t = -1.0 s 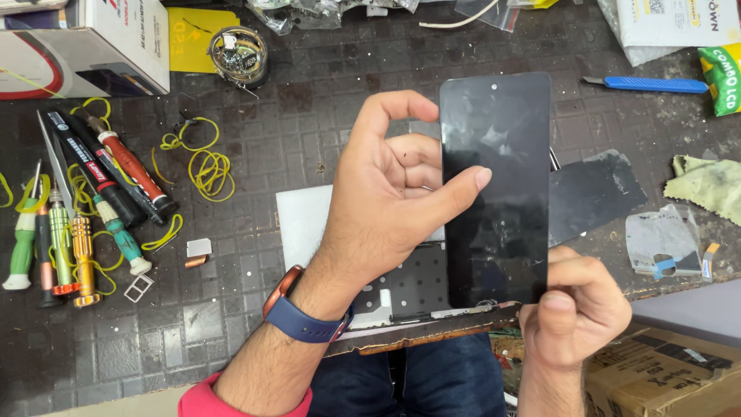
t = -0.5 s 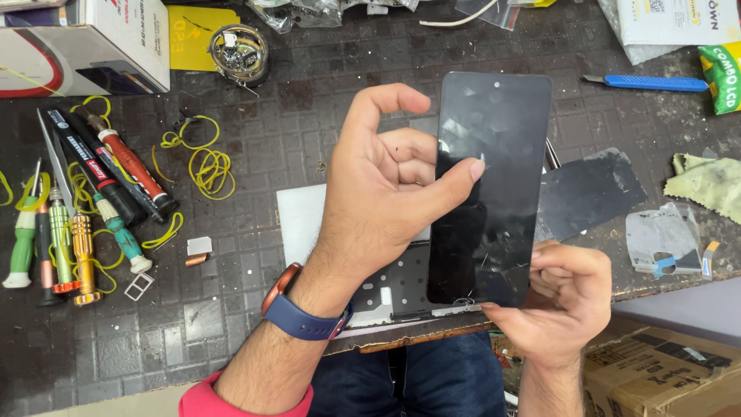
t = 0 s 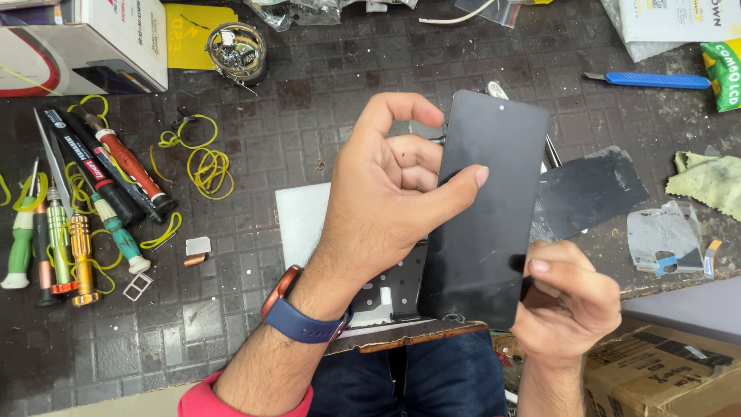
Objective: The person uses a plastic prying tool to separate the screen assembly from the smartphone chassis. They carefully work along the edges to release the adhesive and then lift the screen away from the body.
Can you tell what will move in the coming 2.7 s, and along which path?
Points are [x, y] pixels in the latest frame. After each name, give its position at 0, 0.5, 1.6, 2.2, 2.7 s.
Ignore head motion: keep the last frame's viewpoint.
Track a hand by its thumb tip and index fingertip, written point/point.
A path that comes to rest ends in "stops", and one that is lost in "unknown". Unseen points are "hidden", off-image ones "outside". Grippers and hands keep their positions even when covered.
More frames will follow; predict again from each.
phone screen assembly with black front and orange back: [484, 210] [565, 249] [548, 241] [554, 242] [572, 233]
left hand: [475, 177]/[437, 124] [489, 179]/[490, 178] [479, 169]/[460, 190] [419, 133]/[467, 185] [432, 137]/[471, 189]
right hand: [490, 291]/[548, 261] [590, 293]/[587, 261] [624, 290]/[596, 260] [655, 272]/[618, 237] [670, 261]/[622, 248]

